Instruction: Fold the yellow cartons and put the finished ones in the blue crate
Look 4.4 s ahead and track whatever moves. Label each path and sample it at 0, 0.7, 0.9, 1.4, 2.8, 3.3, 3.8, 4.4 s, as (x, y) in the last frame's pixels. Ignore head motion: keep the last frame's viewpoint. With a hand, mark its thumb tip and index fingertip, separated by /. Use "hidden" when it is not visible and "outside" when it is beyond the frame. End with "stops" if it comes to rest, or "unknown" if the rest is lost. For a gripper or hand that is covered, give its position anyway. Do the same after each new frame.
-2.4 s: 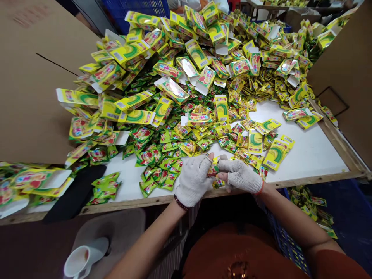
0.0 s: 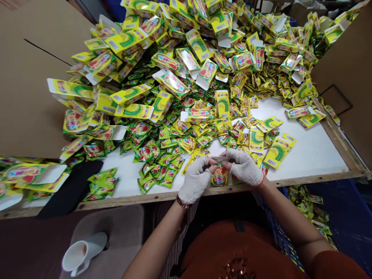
yellow carton: (219, 173) (219, 175) (218, 175) (218, 176) (233, 148) hidden hidden hidden
bunch of yellow and green sachets: hidden hidden hidden hidden hidden hidden (206, 147) (223, 142)
left hand: (217, 166)/(215, 164) (214, 171)/(214, 165) (214, 166)/(215, 166) (212, 173)/(215, 167) (243, 151)/(235, 146) (242, 167)/(245, 159) (205, 150)/(206, 149) (220, 137)/(220, 143)
right hand: (224, 164)/(219, 160) (221, 168)/(217, 169) (219, 164)/(216, 165) (221, 170)/(215, 169) (219, 163)/(217, 159) (227, 161)/(221, 158) (242, 142)/(240, 135) (243, 139)/(237, 139)

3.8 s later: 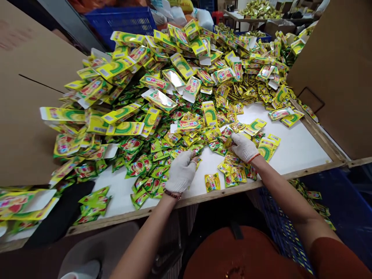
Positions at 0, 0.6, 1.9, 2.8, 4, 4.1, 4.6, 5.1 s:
bunch of yellow and green sachets: (196, 155) (212, 148) (209, 154) (214, 157) (218, 156) (218, 156) (210, 159) (210, 158)
left hand: (196, 157)/(197, 157) (209, 144)/(209, 150) (210, 156)/(206, 155) unknown
right hand: (232, 147)/(229, 140) (228, 143)/(224, 143) (224, 145)/(225, 146) (218, 159)/(215, 160) (219, 151)/(221, 153) (219, 152)/(221, 155) (223, 160)/(211, 155) (221, 159)/(212, 157)

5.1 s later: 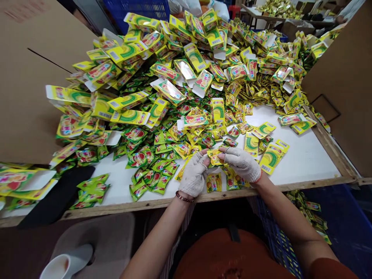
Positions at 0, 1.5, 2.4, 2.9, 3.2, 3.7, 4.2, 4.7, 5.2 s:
yellow carton: (195, 120) (195, 120) (195, 120) (195, 120) (195, 120) (195, 120) (203, 130) (219, 140) (212, 164)
bunch of yellow and green sachets: (214, 158) (214, 159) (221, 169) (224, 163) (220, 165) (219, 160) (224, 151) (237, 142) (229, 154)
left hand: (212, 158)/(207, 152) (213, 160)/(208, 160) (225, 168)/(229, 166) (219, 164)/(219, 162) (218, 166)/(211, 161) (219, 164)/(214, 159) (196, 123)/(192, 117) (223, 149)/(218, 131) (212, 170)/(212, 158)
right hand: (226, 160)/(217, 157) (232, 151)/(233, 145) (222, 165)/(216, 165) (231, 160)/(223, 157) (230, 159)/(223, 156) (218, 165)/(215, 153) (221, 156)/(218, 149) (237, 139)/(237, 134) (227, 151)/(226, 148)

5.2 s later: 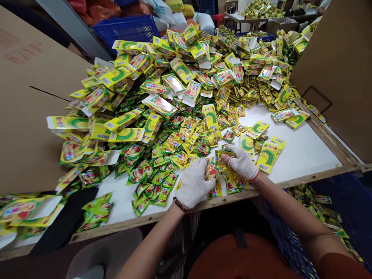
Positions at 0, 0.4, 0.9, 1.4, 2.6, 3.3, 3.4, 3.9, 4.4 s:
yellow carton: (210, 170) (209, 171) (212, 173) (214, 173) (215, 185) (215, 186) (215, 186) (220, 182) (350, 230)
bunch of yellow and green sachets: (224, 158) (224, 165) (223, 166) hidden hidden hidden hidden hidden hidden
left hand: (211, 175)/(208, 164) (208, 177)/(208, 162) (210, 179)/(212, 163) (212, 178)/(213, 162) (212, 181)/(210, 177) (213, 177)/(213, 177) (211, 177)/(213, 177) (209, 178)/(211, 168) (227, 153)/(224, 145)
right hand: (222, 155)/(220, 152) (220, 165)/(221, 164) (220, 165)/(219, 163) (223, 168)/(220, 171) (219, 178)/(219, 179) (218, 176)/(216, 176) (219, 176)/(216, 177) (229, 173)/(224, 169) (268, 159)/(257, 166)

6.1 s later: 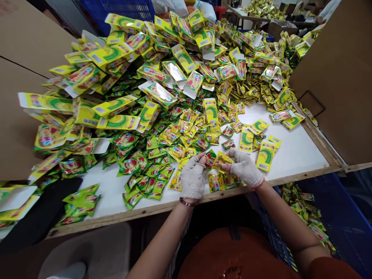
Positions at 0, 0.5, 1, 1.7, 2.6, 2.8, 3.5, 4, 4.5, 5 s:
yellow carton: (210, 111) (210, 111) (212, 110) (211, 146) (215, 163) (216, 163) (217, 165) (219, 165) (218, 168) (210, 174)
bunch of yellow and green sachets: (216, 160) (217, 158) (235, 141) (238, 140) (228, 161) (229, 161) (227, 163) hidden hidden hidden
left hand: (207, 156)/(206, 154) (214, 157)/(211, 155) (214, 120)/(210, 114) (208, 150)/(207, 147) (212, 167)/(209, 157) (213, 167)/(210, 157) (212, 169)/(214, 156) (214, 168)/(215, 156) (215, 167)/(215, 155) (212, 175)/(208, 160)
right hand: (221, 165)/(225, 160) (216, 163)/(215, 153) (235, 139)/(234, 136) (238, 140)/(236, 136) (226, 161)/(223, 159) (228, 161)/(222, 160) (228, 163)/(220, 161) (226, 159)/(225, 159) (216, 170)/(214, 176) (214, 175)/(206, 177)

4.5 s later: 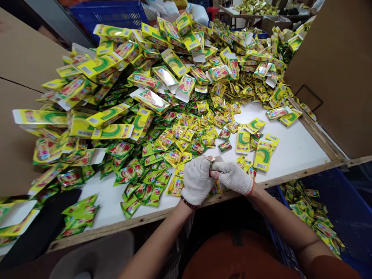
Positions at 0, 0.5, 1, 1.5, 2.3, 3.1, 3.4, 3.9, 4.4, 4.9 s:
yellow carton: (213, 172) (205, 179) (200, 181) (200, 185) (196, 189) (218, 175) (354, 237) hidden hidden hidden
bunch of yellow and green sachets: hidden hidden hidden hidden hidden hidden hidden (205, 141) (205, 158) (210, 167)
left hand: (213, 170)/(211, 158) (209, 178)/(204, 164) (202, 184)/(191, 174) (198, 177)/(197, 176) (192, 180)/(194, 178) (189, 183)/(187, 174) (194, 181)/(194, 176) (197, 148)/(200, 141) (194, 160)/(192, 167) (207, 167)/(204, 174)
right hand: (212, 174)/(211, 179) (211, 179)/(203, 181) (208, 176)/(209, 167) (208, 175)/(208, 170) (199, 179)/(199, 180) (230, 165)/(223, 159) (272, 153)/(253, 158) (213, 143)/(209, 138) (215, 156)/(214, 157) (212, 167)/(219, 166)

